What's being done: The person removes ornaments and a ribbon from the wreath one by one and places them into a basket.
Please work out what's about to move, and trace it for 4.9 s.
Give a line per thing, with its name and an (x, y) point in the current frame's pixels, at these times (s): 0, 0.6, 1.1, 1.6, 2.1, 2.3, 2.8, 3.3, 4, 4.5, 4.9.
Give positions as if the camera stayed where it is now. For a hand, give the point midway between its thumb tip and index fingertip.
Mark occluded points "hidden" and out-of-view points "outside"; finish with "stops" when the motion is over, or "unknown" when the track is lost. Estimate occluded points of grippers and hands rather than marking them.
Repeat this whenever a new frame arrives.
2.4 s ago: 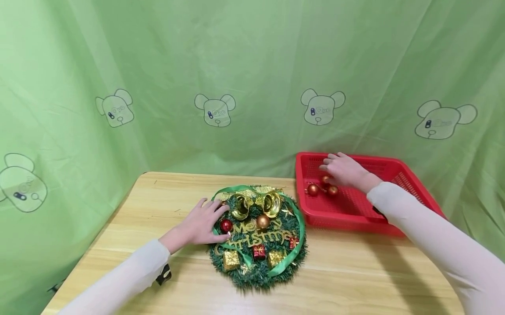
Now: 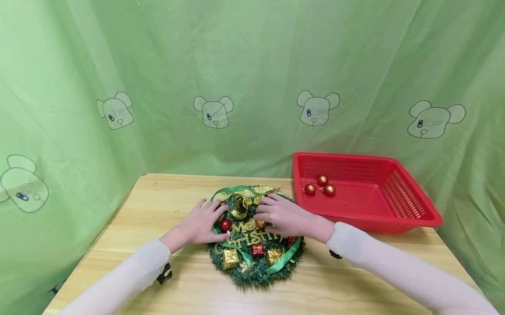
gold ball ornament: (260, 222) (260, 222) (260, 222) (261, 221) (260, 221) (260, 219) (265, 209) (274, 196) (298, 176) (309, 171) (314, 168)
right hand: (271, 224) (271, 224) (271, 222) (273, 221) (272, 220) (271, 220) (276, 207) (285, 196) (309, 177) (320, 172) (325, 170)

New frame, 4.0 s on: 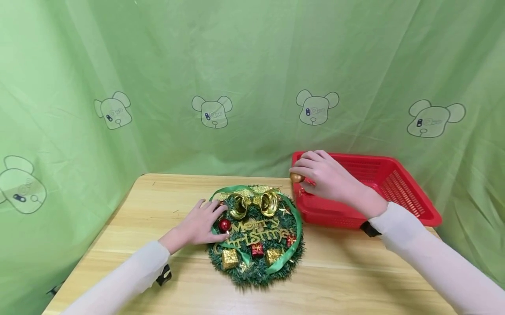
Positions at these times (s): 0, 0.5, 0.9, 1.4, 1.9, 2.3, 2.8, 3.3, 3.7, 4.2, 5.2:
gold ball ornament: (297, 176) (308, 171) (313, 168) (313, 167) (313, 169) (315, 172) (317, 175) (315, 185) stops
right hand: (308, 177) (320, 172) (324, 169) (325, 168) (323, 171) (325, 173) (328, 177) (329, 177) (330, 177) (328, 174) (294, 168)

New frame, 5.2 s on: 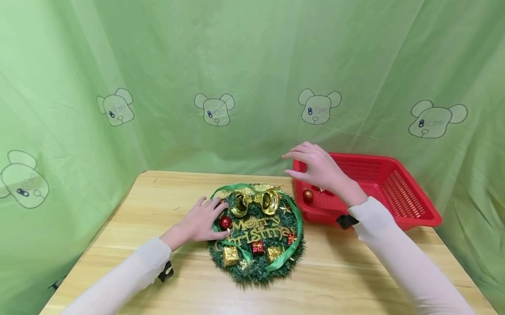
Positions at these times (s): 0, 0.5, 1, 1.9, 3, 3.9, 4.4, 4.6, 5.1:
red ball ornament: (226, 223) (226, 223) (226, 223) (226, 223) (226, 223) (231, 220) (238, 216) (242, 212) (259, 199)
right hand: (296, 166) (263, 184) (244, 202) (240, 218) (237, 225) (241, 222) (248, 218) (254, 214) (269, 202)

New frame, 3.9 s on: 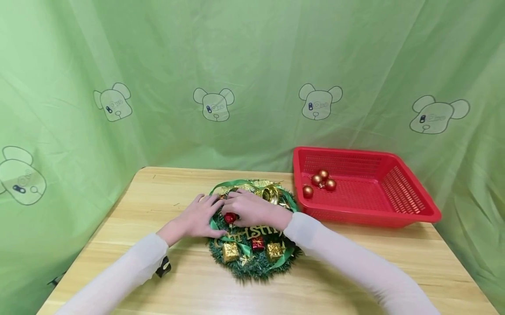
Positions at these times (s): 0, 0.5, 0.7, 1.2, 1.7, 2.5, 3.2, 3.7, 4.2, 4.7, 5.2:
red ball ornament: (230, 217) (237, 213) (242, 209) (259, 196) (279, 183) (302, 169) (323, 162) (324, 164) (318, 167) (316, 172) (314, 177)
right hand: (240, 218) (248, 214) (254, 211) (269, 199) (289, 186) (313, 172) (333, 164) (333, 167) (329, 171) (325, 174) (325, 178)

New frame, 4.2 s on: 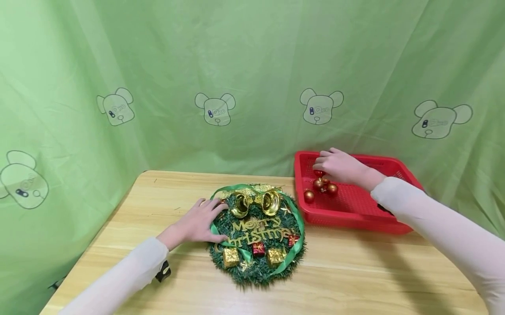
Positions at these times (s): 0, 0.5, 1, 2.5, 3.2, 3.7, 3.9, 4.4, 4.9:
red ball ornament: (320, 171) (317, 176) (316, 181) hidden (319, 192) stops
right hand: (330, 175) (327, 178) (326, 182) (328, 186) (329, 181) (324, 176) (320, 170) (304, 164) (289, 178)

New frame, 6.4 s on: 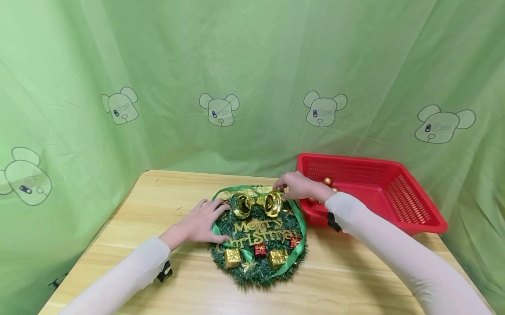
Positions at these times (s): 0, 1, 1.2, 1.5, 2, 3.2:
green satin ribbon: (284, 195) (281, 189) (279, 184) (276, 179) (273, 169) (285, 157)
right hand: (289, 193) (290, 189) (289, 184) (287, 180) (283, 170) (296, 157)

